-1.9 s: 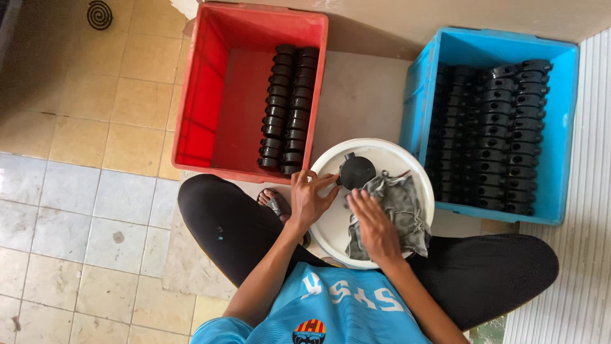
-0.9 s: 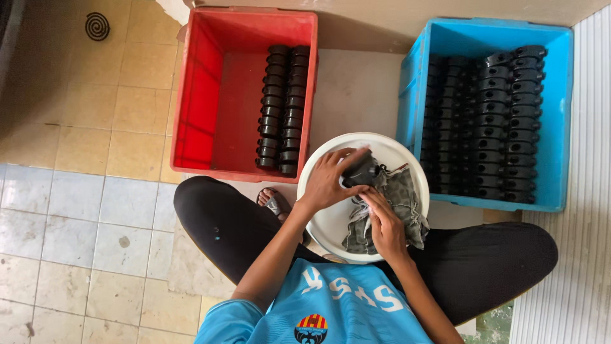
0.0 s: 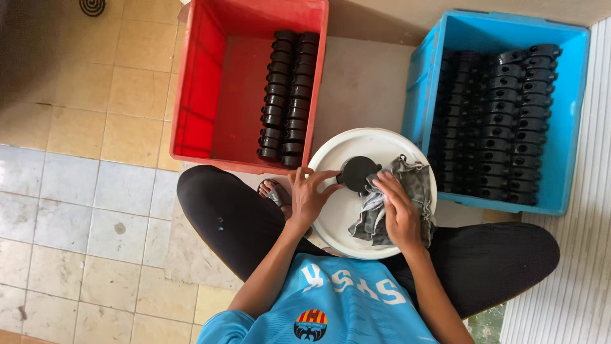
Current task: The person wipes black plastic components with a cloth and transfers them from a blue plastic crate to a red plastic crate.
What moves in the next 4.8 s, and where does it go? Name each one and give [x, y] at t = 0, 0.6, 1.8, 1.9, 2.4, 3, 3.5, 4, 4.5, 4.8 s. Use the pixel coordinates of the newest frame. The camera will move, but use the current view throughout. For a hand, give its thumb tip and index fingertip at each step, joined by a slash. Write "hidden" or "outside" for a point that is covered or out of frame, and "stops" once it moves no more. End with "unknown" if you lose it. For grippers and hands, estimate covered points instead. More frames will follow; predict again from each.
right hand: [385, 195]/[372, 180] [358, 195]/[349, 179] [357, 198]/[346, 179] [366, 206]/[356, 190] [370, 200]/[362, 184] [366, 180]/[359, 163] [354, 206]/[342, 190] [366, 207]/[353, 191] [374, 201]/[366, 183] [369, 181]/[363, 163]

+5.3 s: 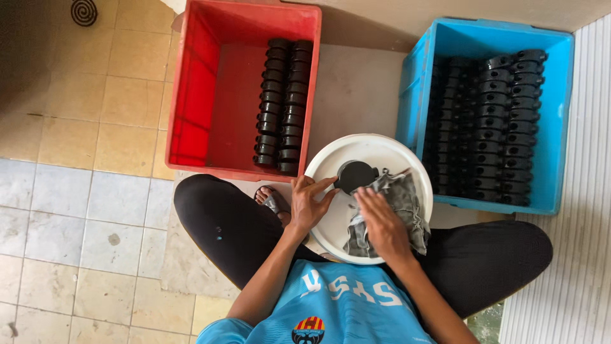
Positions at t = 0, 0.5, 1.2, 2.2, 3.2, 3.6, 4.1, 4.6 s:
round black plastic component: [355, 178] [353, 179] [324, 143] [250, 57] [258, 50] [262, 51] [262, 50] [256, 46]
left hand: [336, 191]/[335, 178] [335, 191]/[332, 178] [305, 158]/[298, 144] [238, 64]/[243, 69] [258, 47]/[263, 63] [267, 58]/[255, 47] [270, 57]/[256, 48] [265, 48]/[253, 48]
right hand: [362, 211]/[354, 195] [358, 201]/[350, 184] [354, 173]/[363, 136] [244, 52]/[255, 42] [272, 65]/[265, 47] [283, 68]/[278, 50] stops

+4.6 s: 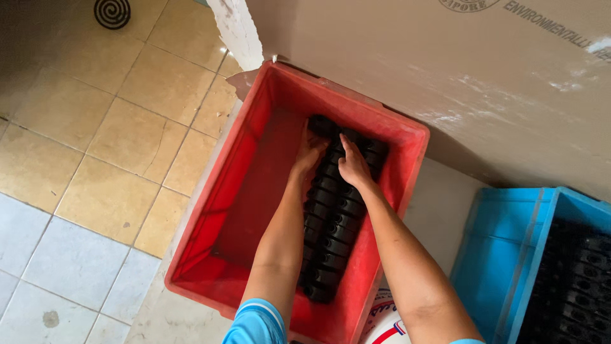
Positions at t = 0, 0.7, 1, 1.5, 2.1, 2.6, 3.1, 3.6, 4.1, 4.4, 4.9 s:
round black plastic component: [594, 245] [594, 245] [594, 245] [594, 245] [594, 245] [594, 245] [594, 245] [594, 245] [594, 245] [591, 237] outside
left hand: [337, 136]/[317, 124] [327, 138]/[312, 115] [333, 139]/[314, 120] [334, 141]/[313, 123] [329, 144]/[313, 132] [309, 139]/[290, 116] [562, 232]/[593, 211] [570, 289]/[574, 266] [581, 256]/[544, 226] [582, 247]/[544, 222] outside/[585, 226]
right hand: [344, 159]/[341, 134] [351, 154]/[348, 128] [356, 151]/[354, 125] [357, 153]/[354, 127] [360, 154]/[356, 128] [384, 189]/[369, 174] outside outside [610, 267]/outside [600, 253]/[610, 239] outside

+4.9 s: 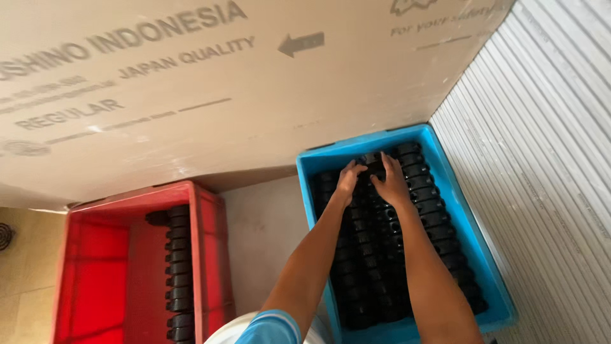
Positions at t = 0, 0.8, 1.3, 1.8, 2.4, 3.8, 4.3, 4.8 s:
round black plastic component: [372, 162] [275, 249] outside outside outside outside stops
left hand: [367, 168]/[355, 162] [275, 288]/[241, 245] outside outside outside outside stops
right hand: [371, 175]/[382, 151] [284, 295]/[306, 250] outside outside outside outside outside outside

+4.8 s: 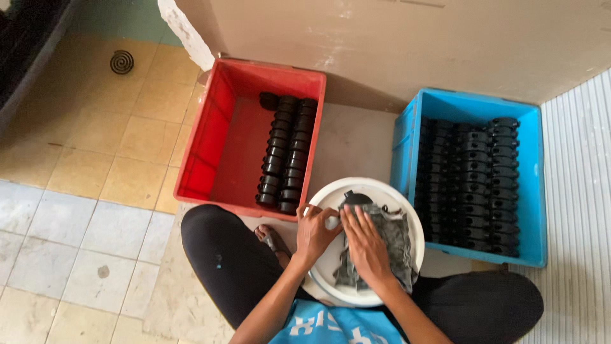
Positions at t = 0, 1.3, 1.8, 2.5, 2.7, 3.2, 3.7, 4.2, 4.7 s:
right hand: [350, 234]/[341, 212] [348, 227]/[340, 207] [362, 216]/[357, 197] [363, 237]/[357, 217] [366, 235]/[360, 213] [359, 239]/[348, 217] [353, 238]/[345, 218] [351, 243]/[343, 223] [350, 239]/[357, 212]

